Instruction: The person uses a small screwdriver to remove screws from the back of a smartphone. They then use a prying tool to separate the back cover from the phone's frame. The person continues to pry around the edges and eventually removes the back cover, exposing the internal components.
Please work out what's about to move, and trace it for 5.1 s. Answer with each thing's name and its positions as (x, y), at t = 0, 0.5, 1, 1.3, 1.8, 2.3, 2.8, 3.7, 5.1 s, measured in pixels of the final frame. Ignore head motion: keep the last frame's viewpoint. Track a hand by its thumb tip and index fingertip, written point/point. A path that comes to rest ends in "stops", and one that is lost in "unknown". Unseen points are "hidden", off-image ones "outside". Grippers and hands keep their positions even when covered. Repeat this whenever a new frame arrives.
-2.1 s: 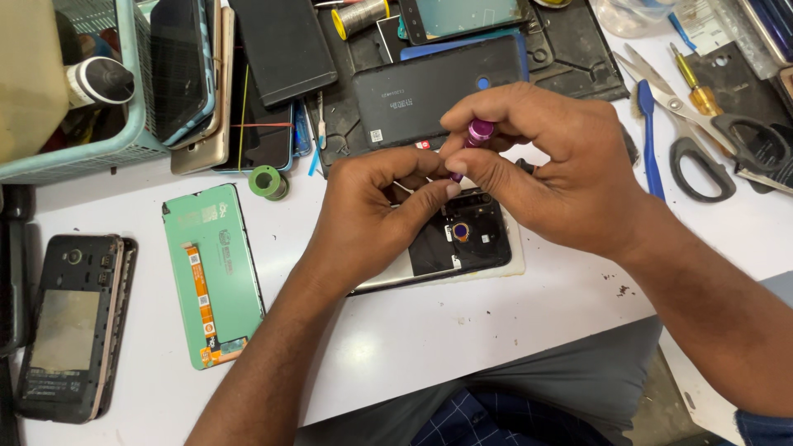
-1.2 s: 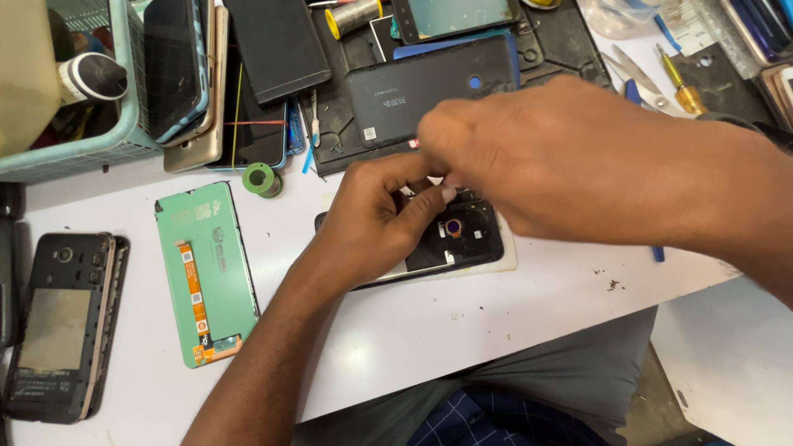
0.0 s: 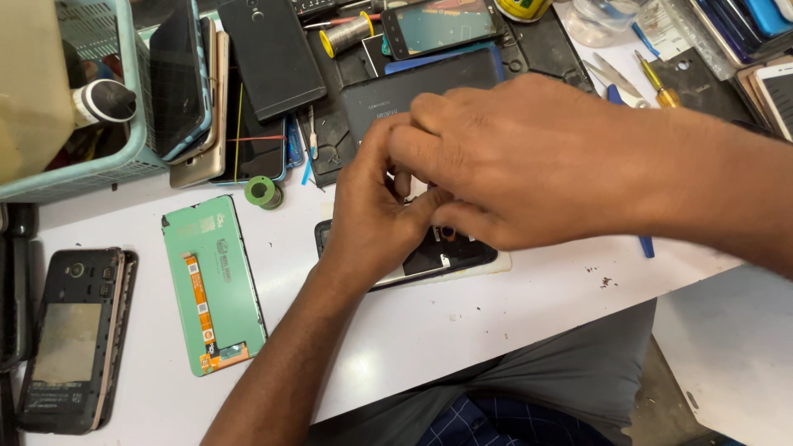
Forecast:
small purple screwdriver: hidden hidden (491, 164) (500, 166) (501, 168) (493, 187) (492, 182) (401, 241) (398, 242)
black smartphone with exposed silver plate: (416, 251) (419, 251) (407, 243) (407, 243) (408, 242) (408, 244) (406, 241) (441, 253) (437, 255)
left hand: (467, 185)/(440, 119) (455, 199)/(438, 146) (483, 201)/(487, 179) (488, 202)/(493, 178) (489, 198)/(494, 170) (491, 203)/(497, 176) (363, 289)/(348, 169) (402, 313)/(370, 179) (401, 310)/(370, 181)
right hand: (454, 196)/(431, 166) (440, 188)/(443, 148) (492, 187)/(498, 151) (493, 189)/(498, 155) (495, 186)/(516, 148) (505, 206)/(512, 170) (493, 197)/(496, 171) (414, 245)/(417, 227) (420, 239)/(424, 183)

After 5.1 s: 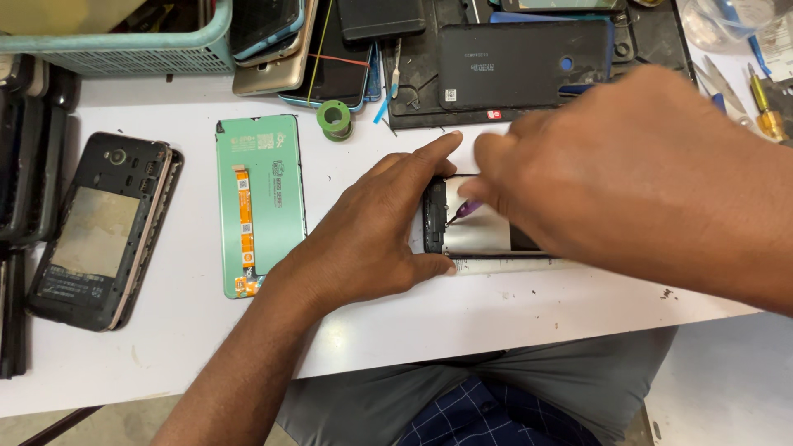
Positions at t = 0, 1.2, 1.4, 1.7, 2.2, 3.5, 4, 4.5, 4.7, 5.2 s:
black smartphone with exposed silver plate: (508, 227) (490, 249) (470, 250) (494, 252) (507, 243) (513, 239) (496, 240) (494, 246) (491, 245) (497, 243)
left hand: (452, 278)/(455, 132) (468, 226)/(466, 135) (460, 228)/(480, 135) (481, 228)/(487, 138) (466, 213)/(478, 165) (454, 194)/(467, 120) (457, 209)/(462, 158) (470, 209)/(468, 121) (470, 208)/(454, 114) (469, 204)/(464, 117)
right hand: (501, 204)/(517, 147) (502, 211)/(461, 175) (482, 234)/(453, 187) (499, 224)/(451, 189) (507, 198)/(466, 186) (497, 188)/(496, 144) (490, 213)/(424, 193) (494, 212)/(451, 189) (480, 213)/(476, 161) (502, 199)/(499, 157)

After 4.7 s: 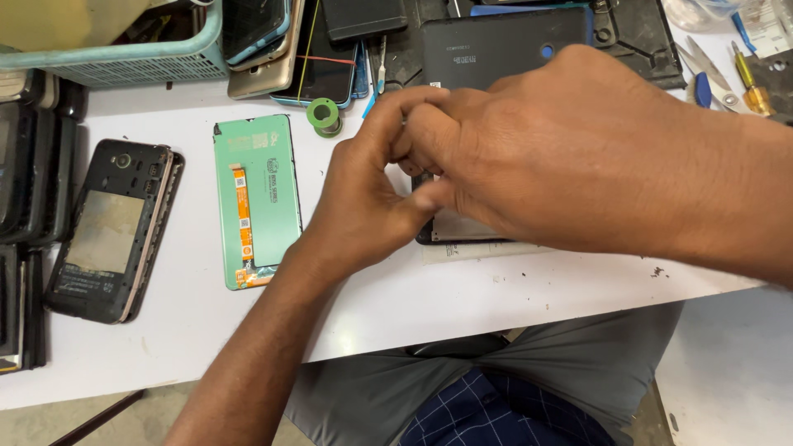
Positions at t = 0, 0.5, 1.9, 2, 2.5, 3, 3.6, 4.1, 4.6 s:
small purple screwdriver: hidden hidden (442, 140) (442, 140) hidden hidden hidden (437, 167) (447, 217)
black smartphone with exposed silver plate: (476, 228) (481, 225) (500, 209) (500, 209) (500, 209) (500, 209) (500, 209) (500, 209) (462, 233)
left hand: (457, 195)/(436, 104) (455, 191)/(445, 106) (438, 153)/(431, 88) (439, 151)/(432, 87) (449, 154)/(429, 81) (454, 161)/(427, 88) (457, 162)/(435, 88) (455, 180)/(440, 125) (439, 223)/(445, 213)
right hand: (465, 198)/(459, 148) (487, 184)/(482, 144) (455, 138)/(445, 106) (455, 137)/(447, 103) (489, 145)/(429, 123) (487, 142)/(449, 96) (471, 157)/(413, 135) (478, 162)/(428, 140) (479, 216)/(464, 201)

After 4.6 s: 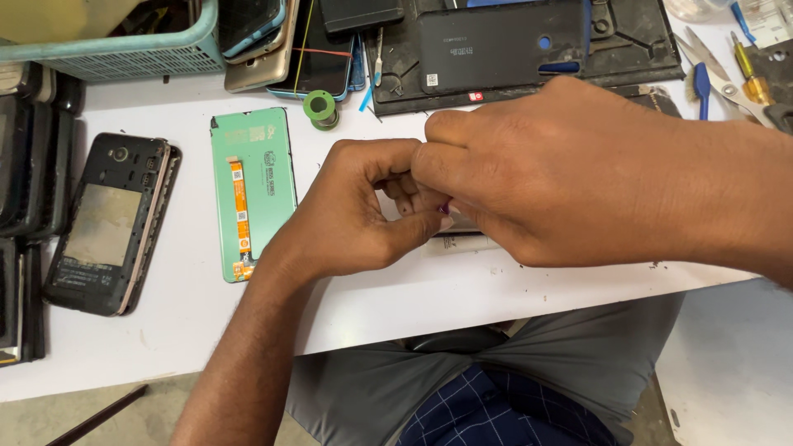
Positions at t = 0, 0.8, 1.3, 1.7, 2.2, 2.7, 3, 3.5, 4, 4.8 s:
small purple screwdriver: (444, 208) hidden hidden hidden hidden hidden hidden hidden (492, 177) (522, 99)
black smartphone with exposed silver plate: (458, 223) (437, 164) (425, 189) (416, 211) (423, 218) (433, 226) (439, 232) stops
left hand: (436, 215)/(441, 204) (428, 238)/(438, 228) (419, 244)/(434, 220) (439, 245)/(453, 202) (451, 242)/(466, 182) (435, 229)/(459, 167) (411, 182)/(426, 140) (370, 160)/(391, 119) (346, 127)/(362, 96) (407, 208)/(377, 169)
right hand: (476, 206)/(460, 191) (525, 228)/(470, 181) (470, 240)/(405, 219) (479, 247)/(417, 240) (477, 240)/(405, 230) (465, 240)/(390, 230) (484, 211)/(448, 187) (497, 215)/(473, 206) (525, 185)/(511, 171) (590, 146)/(593, 127)

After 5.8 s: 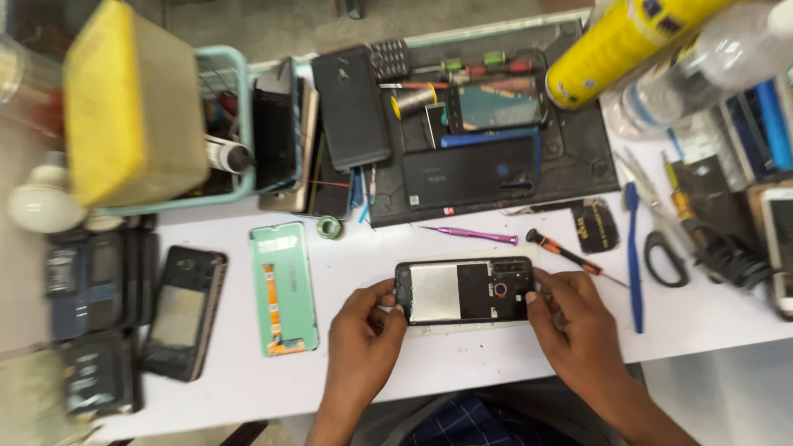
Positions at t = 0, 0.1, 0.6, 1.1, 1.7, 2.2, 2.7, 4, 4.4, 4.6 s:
black smartphone with exposed silver plate: (465, 291) (464, 292) (456, 307) (462, 297) (464, 308) (462, 312) (474, 311) (363, 294) (298, 313) (299, 324)
left hand: (399, 313)/(395, 284) (405, 305)/(395, 288) (421, 296)/(395, 281) (416, 269)/(400, 262) (407, 283)/(401, 270) (405, 291)/(407, 280) (421, 273)/(408, 263) (349, 268)/(347, 249) (286, 302)/(276, 272) (289, 316)/(278, 284)
right hand: (529, 299)/(533, 271) (524, 307)/(534, 275) (513, 298)/(526, 258) (516, 257)/(534, 210) (527, 270)/(524, 254) (525, 271)/(522, 258) (528, 260)/(535, 232) (535, 266)/(513, 251) (443, 302)/(432, 291) (414, 299)/(411, 292)

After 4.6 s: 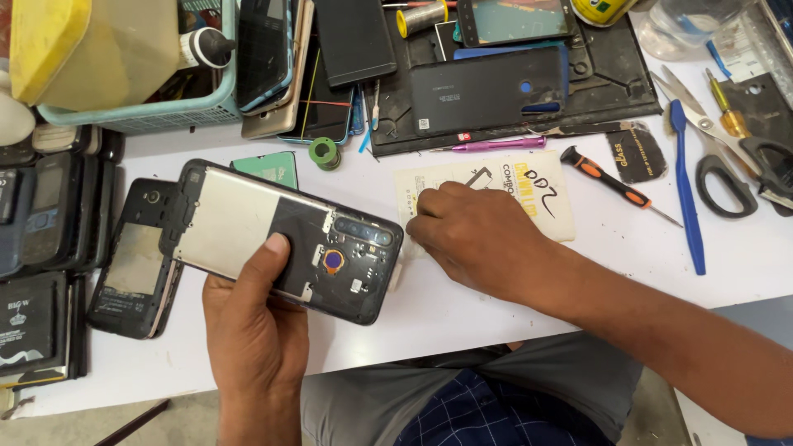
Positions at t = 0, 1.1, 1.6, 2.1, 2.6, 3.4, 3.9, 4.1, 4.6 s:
black smartphone with exposed silver plate: (281, 240) (292, 268) (297, 271) (301, 276) (340, 281) (403, 266) (417, 246) (425, 246) (435, 243)
left hand: (272, 245)/(260, 214) (283, 274)/(276, 247) (289, 279)/(283, 251) (294, 281)/(292, 258) (338, 286)/(332, 257) (401, 270)/(398, 246) (419, 251)/(417, 232) (425, 250)/(427, 233) (436, 251)/(436, 229)
right hand: (424, 244)/(420, 236) (448, 192)/(441, 182) (442, 195)/(447, 185) (427, 212)/(436, 201) (562, 104)/(573, 98) (659, 97)/(663, 93) (536, 256)/(503, 249) (547, 259)/(511, 250) (556, 261)/(522, 250)

